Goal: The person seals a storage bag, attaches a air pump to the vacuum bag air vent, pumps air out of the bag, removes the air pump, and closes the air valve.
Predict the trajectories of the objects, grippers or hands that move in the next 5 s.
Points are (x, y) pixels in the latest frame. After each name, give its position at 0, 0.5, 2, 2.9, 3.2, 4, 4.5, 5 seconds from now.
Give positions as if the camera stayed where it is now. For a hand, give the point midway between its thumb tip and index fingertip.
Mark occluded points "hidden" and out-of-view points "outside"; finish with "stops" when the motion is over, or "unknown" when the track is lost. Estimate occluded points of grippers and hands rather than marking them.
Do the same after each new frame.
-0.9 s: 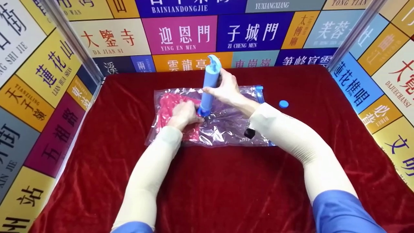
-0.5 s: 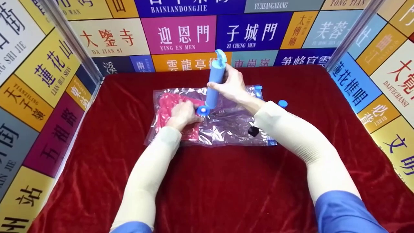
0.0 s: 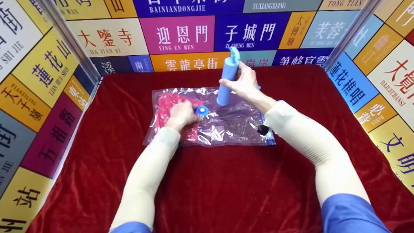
blue hand air pump: (228, 77) (243, 72) (283, 74) stops
right hand: (229, 70) (243, 65) (286, 65) (285, 68) (285, 70) (286, 83) (282, 98) (282, 102)

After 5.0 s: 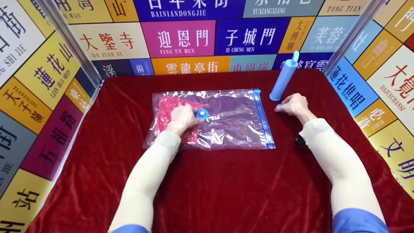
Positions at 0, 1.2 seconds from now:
small round blue valve cap: (280, 107) (271, 107)

